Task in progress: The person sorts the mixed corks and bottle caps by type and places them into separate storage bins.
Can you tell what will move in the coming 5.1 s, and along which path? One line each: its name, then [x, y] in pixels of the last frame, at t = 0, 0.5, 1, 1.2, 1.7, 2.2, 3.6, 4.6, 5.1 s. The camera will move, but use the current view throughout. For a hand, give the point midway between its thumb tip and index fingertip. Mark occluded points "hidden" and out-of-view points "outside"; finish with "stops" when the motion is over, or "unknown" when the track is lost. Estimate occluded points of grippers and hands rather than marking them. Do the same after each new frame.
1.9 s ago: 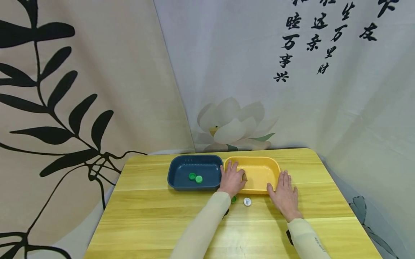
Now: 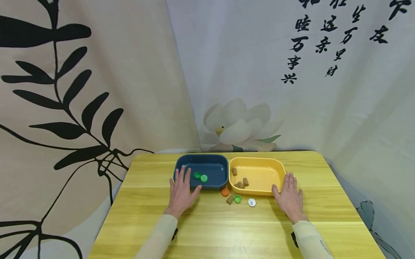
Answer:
white bottle cap: [252, 202] [252, 202] [252, 202] [252, 202] [252, 202] [252, 202] [243, 196] [214, 176] [213, 178]
left hand: [192, 177] [180, 176] stops

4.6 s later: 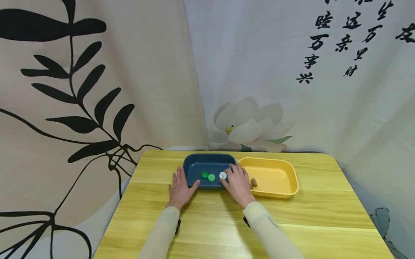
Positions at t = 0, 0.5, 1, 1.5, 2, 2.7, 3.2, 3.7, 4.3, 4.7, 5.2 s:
light green bottle cap: [246, 199] [246, 199] [246, 199] [246, 199] [246, 199] [246, 199] [245, 202] [247, 205] [250, 208] [249, 209] [246, 207]
right hand: [219, 176] [218, 175] [225, 167] [239, 177] [243, 192] [242, 198] [238, 202] [239, 204] [243, 207] [245, 210] [242, 207]

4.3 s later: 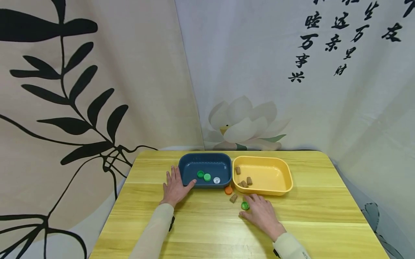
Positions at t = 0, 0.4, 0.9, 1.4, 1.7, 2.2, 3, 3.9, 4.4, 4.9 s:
light green bottle cap: [245, 206] [244, 207] [241, 205] [231, 194] [225, 181] [219, 172] [222, 170] stops
right hand: [238, 205] [241, 208] [237, 205] [228, 193] [222, 181] [215, 173] [218, 168] [223, 192] [222, 198] [220, 197]

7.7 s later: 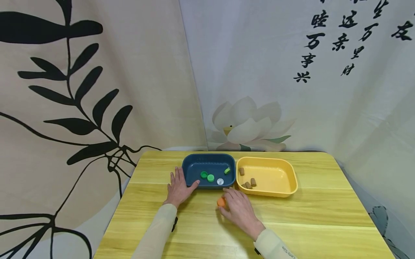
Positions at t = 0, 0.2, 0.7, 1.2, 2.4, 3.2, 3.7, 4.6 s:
orange bottle cap: [221, 203] [220, 198] [218, 181] [214, 174] [219, 184] stops
right hand: [217, 202] [216, 198] [214, 182] [211, 174] [223, 185] [227, 200] [230, 203] [232, 206]

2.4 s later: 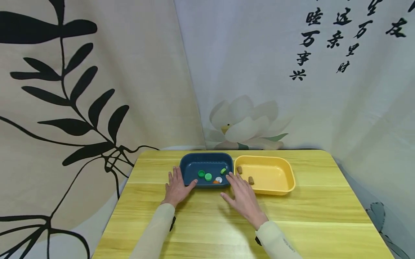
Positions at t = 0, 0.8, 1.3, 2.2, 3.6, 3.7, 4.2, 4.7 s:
brown cork: hidden [234, 199] [234, 199] [235, 204] [237, 203] [239, 202] [251, 189] [261, 178]
right hand: [220, 184] [225, 199] [227, 202] [230, 204] [234, 204] [235, 202] [248, 189] [257, 179]

